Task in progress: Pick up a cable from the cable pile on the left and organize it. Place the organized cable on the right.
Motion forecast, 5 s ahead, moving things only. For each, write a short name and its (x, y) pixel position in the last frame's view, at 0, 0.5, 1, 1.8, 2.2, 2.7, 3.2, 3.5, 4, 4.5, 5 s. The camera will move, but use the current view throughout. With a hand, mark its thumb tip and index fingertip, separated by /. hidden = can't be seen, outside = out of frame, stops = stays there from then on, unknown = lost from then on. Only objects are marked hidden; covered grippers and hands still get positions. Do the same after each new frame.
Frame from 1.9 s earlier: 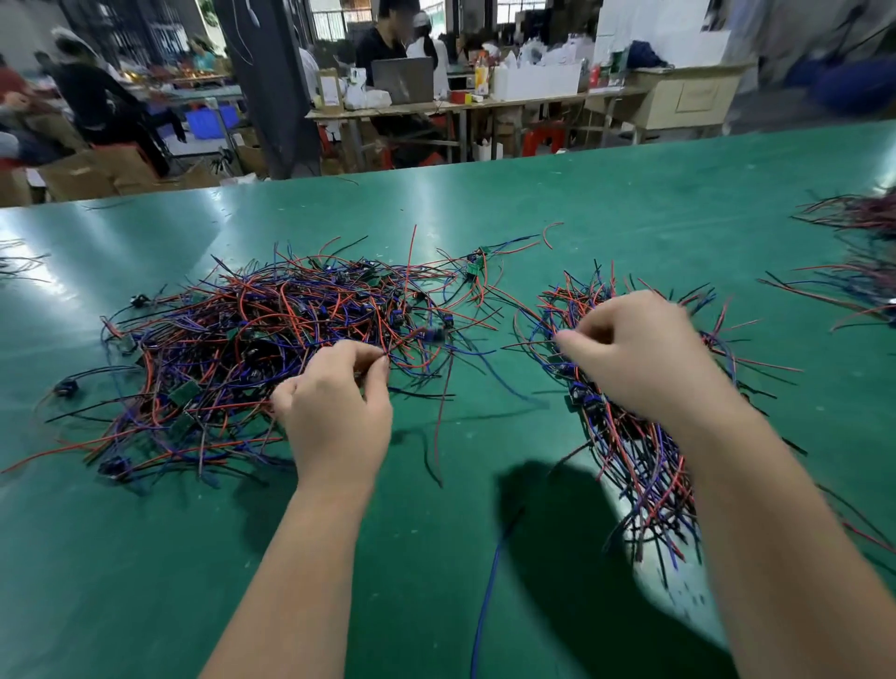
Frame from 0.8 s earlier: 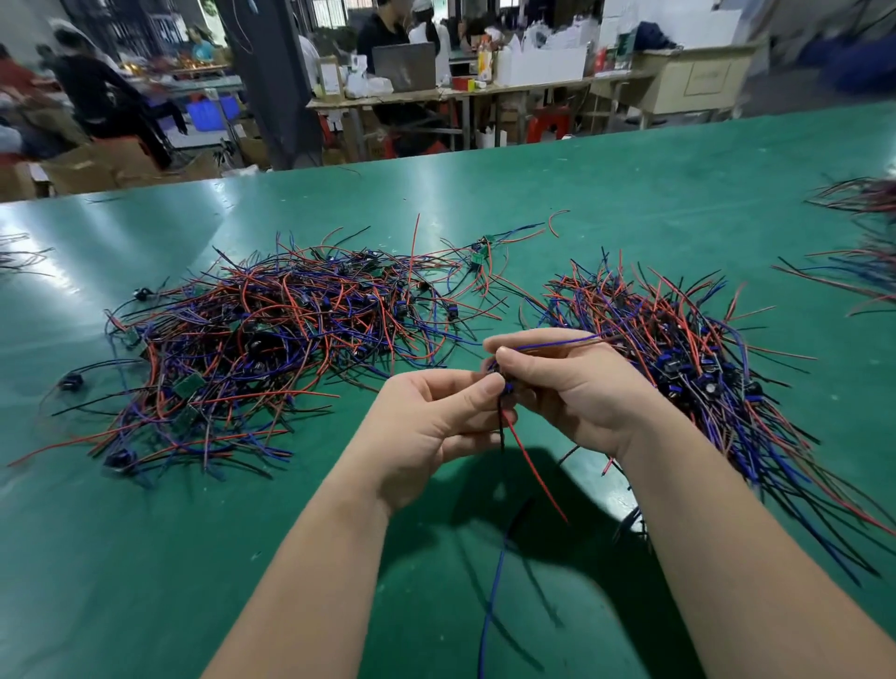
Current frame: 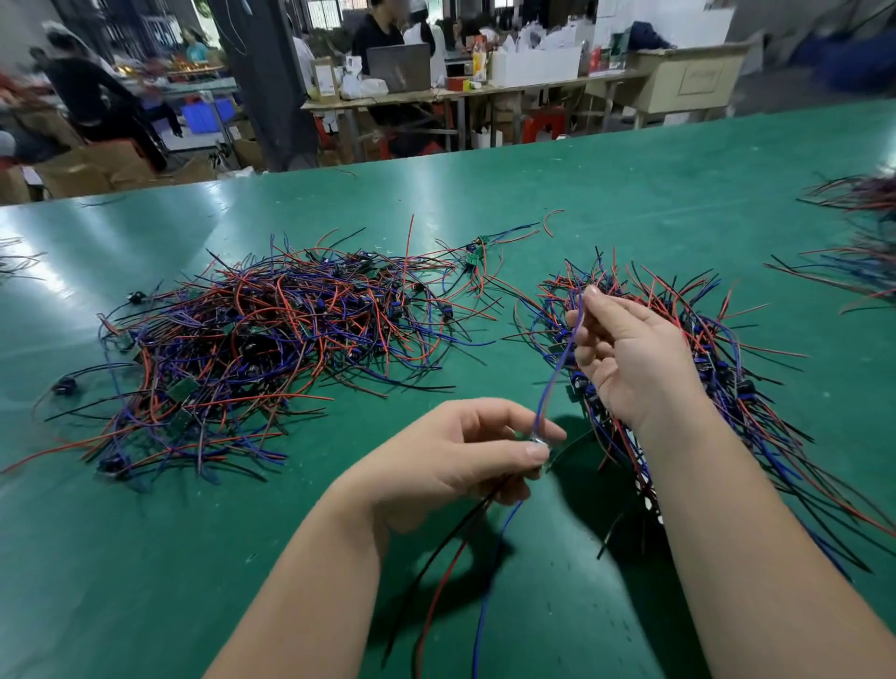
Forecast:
red, blue and black cable with small circuit board: (532, 451) (445, 346) (529, 365) (482, 493) (443, 405) (469, 385) (625, 403) hidden hidden hidden hidden
red, blue and black cable with small circuit board: hidden hidden hidden hidden hidden hidden hidden (353, 371) (454, 332) (531, 287) (413, 322)
left hand: (548, 456)/(565, 442) (476, 359)/(432, 352) (482, 412)/(530, 368) (505, 490)/(501, 473) (447, 386)/(447, 391) (456, 357)/(473, 376) (326, 397)/(326, 368) (352, 373)/(354, 363) (487, 385)/(499, 367) (431, 393)/(444, 396) (406, 323)/(426, 308)
right hand: (582, 289)/(581, 297) (482, 349)/(460, 355) (524, 334)/(527, 332) (598, 281)/(600, 296) (680, 288)/(676, 276) (447, 388)/(459, 381) (606, 392)/(643, 399) (500, 343)/(506, 351) (484, 379)/(455, 328) (560, 296)/(556, 311) (433, 378)/(434, 412)

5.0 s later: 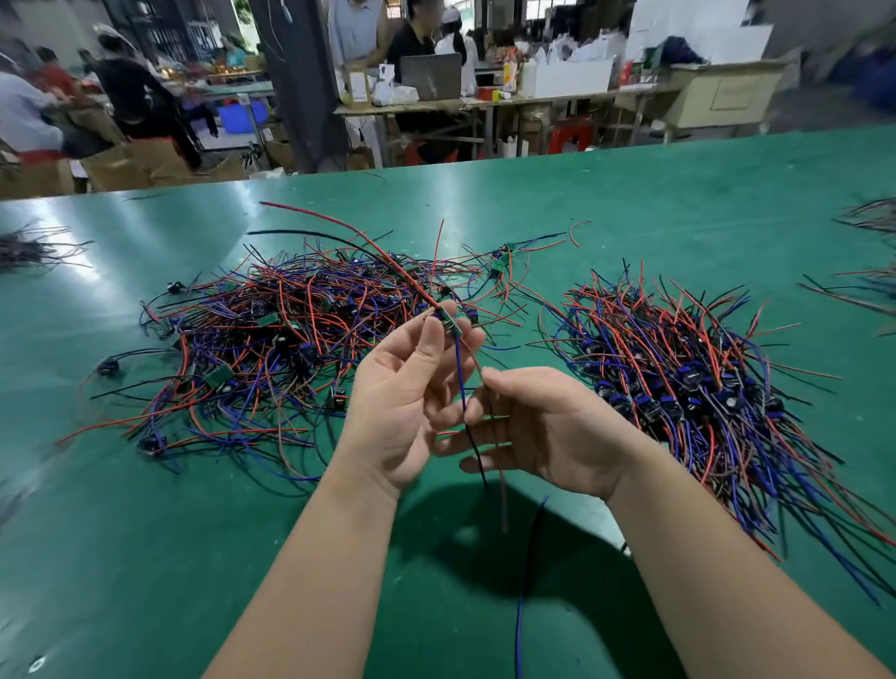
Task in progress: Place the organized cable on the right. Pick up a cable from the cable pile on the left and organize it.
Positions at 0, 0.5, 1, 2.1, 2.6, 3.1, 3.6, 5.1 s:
red, blue and black cable with small circuit board: (448, 322) (507, 394) (542, 487) (539, 379) (535, 467) (478, 398) (593, 356) hidden
red, blue and black cable with small circuit board: (342, 472) (342, 472) (342, 472) (342, 472) (342, 472) (342, 472) (342, 472) (514, 345)
left hand: (442, 322)/(460, 309) (522, 405)/(521, 400) (561, 503)/(582, 480) (484, 395)/(523, 367) (552, 452)/(550, 445) (484, 372)/(479, 374) (451, 381)/(454, 378) (423, 322)/(410, 317)
right hand: (464, 376)/(465, 408) (503, 380)/(508, 379) (590, 312)/(600, 314) (538, 335)/(535, 336) (567, 324)/(584, 328) (512, 358)/(517, 343) (582, 360)/(576, 343) (507, 333)/(498, 338)

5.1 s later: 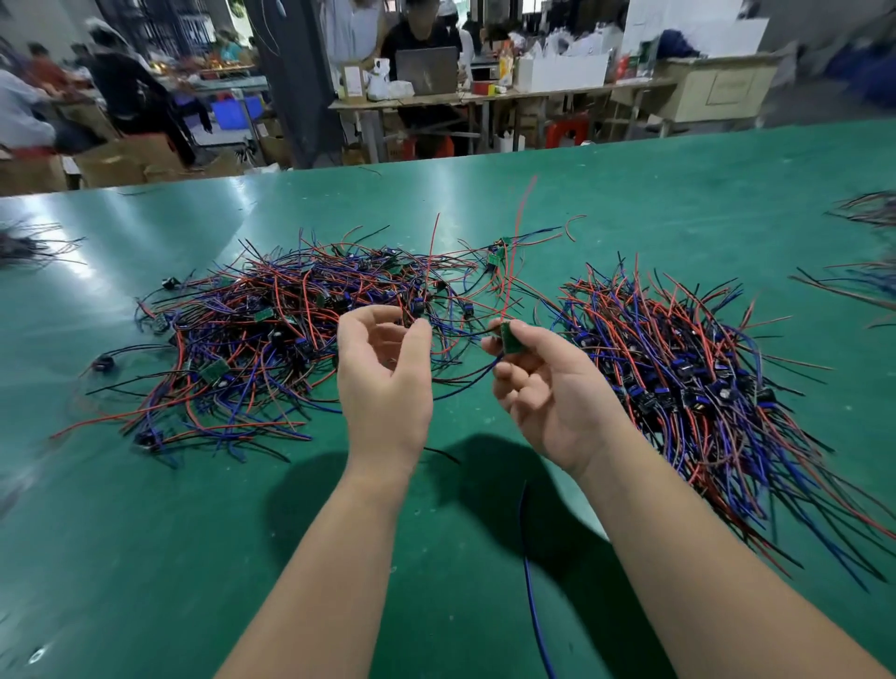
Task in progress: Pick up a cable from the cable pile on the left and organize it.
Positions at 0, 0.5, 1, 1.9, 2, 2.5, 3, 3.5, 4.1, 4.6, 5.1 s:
red, blue and black cable with small circuit board: (510, 337) (474, 336) (473, 339) (505, 437) (505, 438) (521, 431) (398, 302) (531, 372) (516, 392) (505, 389) (520, 432)
left hand: (419, 315)/(406, 310) (478, 328)/(490, 328) (463, 323)/(463, 329) (530, 419)/(520, 429) (531, 422)/(524, 431) (546, 430)/(540, 410) (424, 314)/(411, 293) (502, 379)/(540, 353) (521, 402)/(497, 374) (521, 403)/(483, 378) (534, 438)/(525, 402)
right hand: (503, 325)/(494, 330) (487, 338)/(486, 346) (488, 336)/(472, 344) (580, 301)/(596, 297) (586, 297)/(600, 297) (597, 300)/(568, 310) (536, 350)/(529, 361) (539, 318)/(527, 326) (502, 364)/(509, 364) (492, 382)/(503, 384) (551, 317)/(559, 320)

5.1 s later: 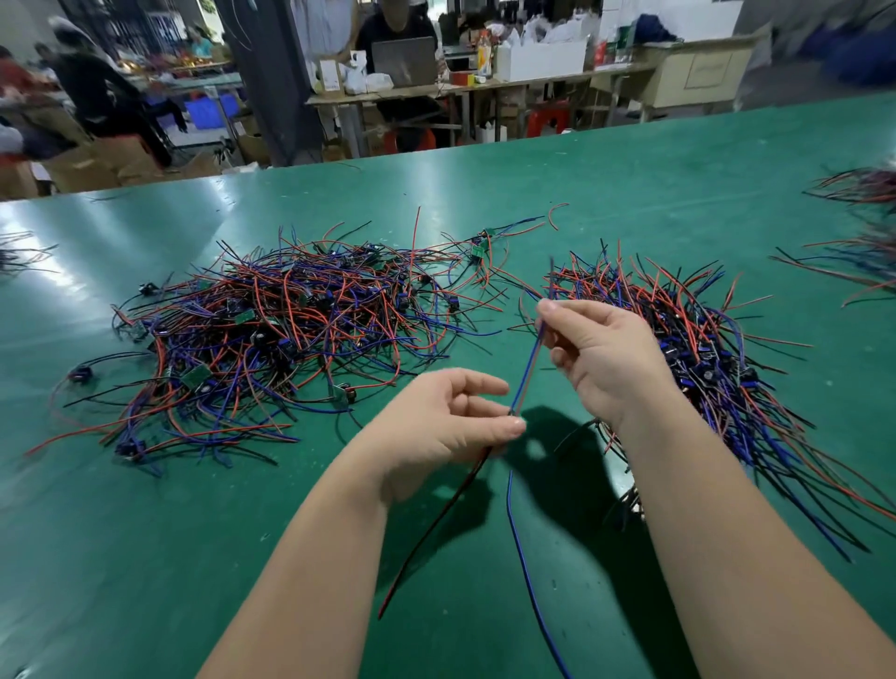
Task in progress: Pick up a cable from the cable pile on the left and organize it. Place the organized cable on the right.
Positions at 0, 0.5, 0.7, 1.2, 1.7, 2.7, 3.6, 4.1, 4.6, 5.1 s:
red, blue and black cable with small circuit board: (507, 423) (504, 465) (503, 467) (471, 404) (490, 405) (668, 317) hidden hidden hidden hidden
red, blue and black cable with small circuit board: (343, 395) (343, 395) (343, 395) (343, 395) (343, 395) (347, 391) (469, 346) (497, 351) (495, 376) (534, 472)
left hand: (521, 428)/(511, 392) (518, 480)/(532, 461) (517, 474)/(530, 457) (483, 374)/(437, 328) (505, 389)/(446, 337) (356, 397)/(343, 380) (475, 367)/(480, 329) (493, 378)/(481, 334) (503, 386)/(499, 379) (538, 477)/(570, 438)
right hand: (535, 306)/(542, 309) (544, 311)/(552, 323) (550, 311)/(552, 320) (518, 369)/(502, 322) (525, 314)/(523, 301) (648, 306)/(660, 297) (483, 310)/(472, 331) (499, 317)/(498, 323) (480, 348)/(492, 352) (549, 303)/(556, 320)

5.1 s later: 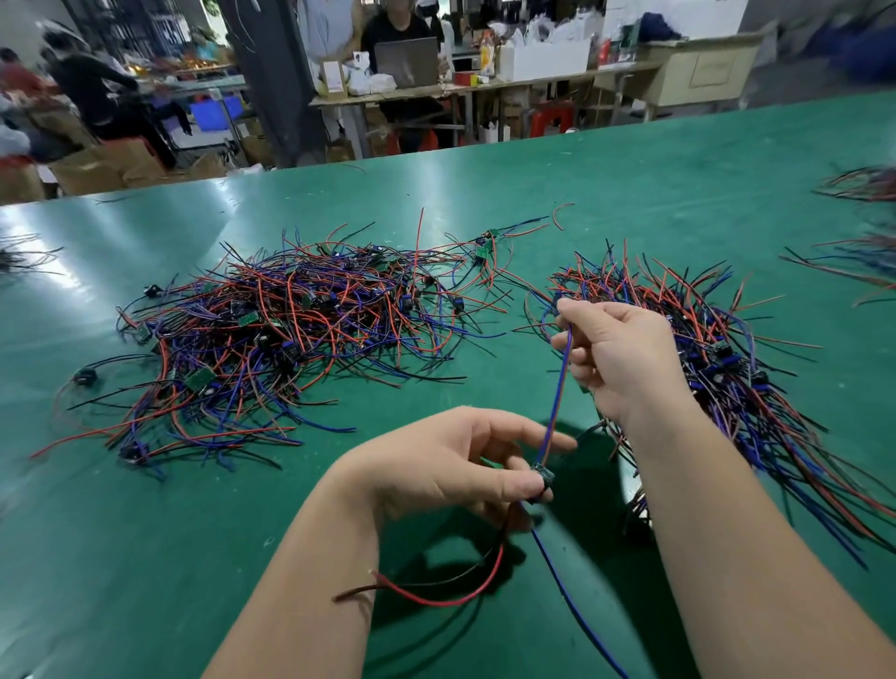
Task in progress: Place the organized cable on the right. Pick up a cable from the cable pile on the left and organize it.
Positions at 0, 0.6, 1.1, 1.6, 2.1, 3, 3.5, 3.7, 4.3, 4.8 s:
red, blue and black cable with small circuit board: (539, 479) (427, 306) (491, 354) (519, 441) (463, 363) hidden hidden hidden hidden hidden
red, blue and black cable with small circuit board: hidden hidden hidden hidden hidden hidden (370, 320) (431, 336) (480, 316) (507, 313)
left hand: (543, 483)/(576, 443) (430, 326)/(411, 312) (495, 361)/(482, 353) (525, 452)/(518, 453) (472, 357)/(479, 374) (358, 376)/(328, 341) (354, 303)/(329, 282) (427, 320)/(373, 267) (425, 317)/(371, 318) (474, 387)/(465, 331)
right hand: (554, 305)/(561, 322) (466, 376)/(456, 373) (493, 338)/(499, 351) (570, 289)/(589, 309) (447, 389)/(451, 340) (440, 347)/(430, 346) (469, 363)/(450, 338) (458, 338)/(466, 307) (489, 315)/(480, 308) (508, 312)/(502, 313)

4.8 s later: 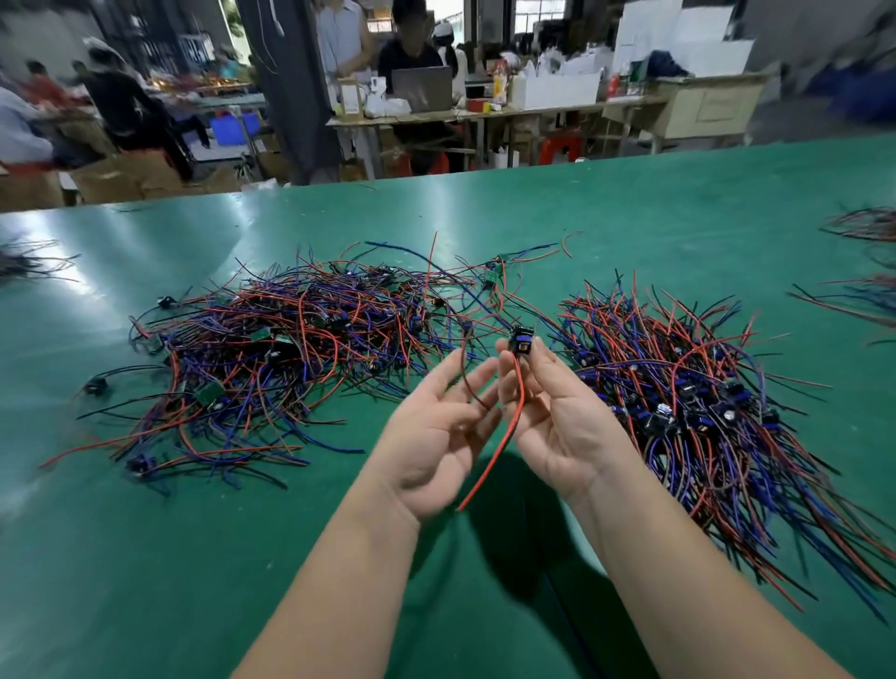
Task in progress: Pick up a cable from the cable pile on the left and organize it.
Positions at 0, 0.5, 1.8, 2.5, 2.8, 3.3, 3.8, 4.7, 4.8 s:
red, blue and black cable with small circuit board: (521, 342) (510, 350) (533, 511) (424, 317) (474, 361) (533, 464) (470, 408) (601, 361) (671, 372)
left hand: (485, 413)/(477, 356) (485, 360)/(519, 362) (542, 517)/(563, 504) (431, 366)/(410, 324) (476, 364)/(457, 360) (533, 486)/(532, 404) (480, 391)/(457, 363) (496, 371)/(516, 398) (486, 361)/(508, 396)
right hand: (522, 341)/(516, 342) (516, 346)/(513, 347) (555, 324)/(550, 332) (613, 339)/(622, 331) (490, 351)/(456, 388) (547, 331)/(536, 343) (496, 385)/(524, 327) (609, 376)/(599, 359) (677, 382)/(662, 372)

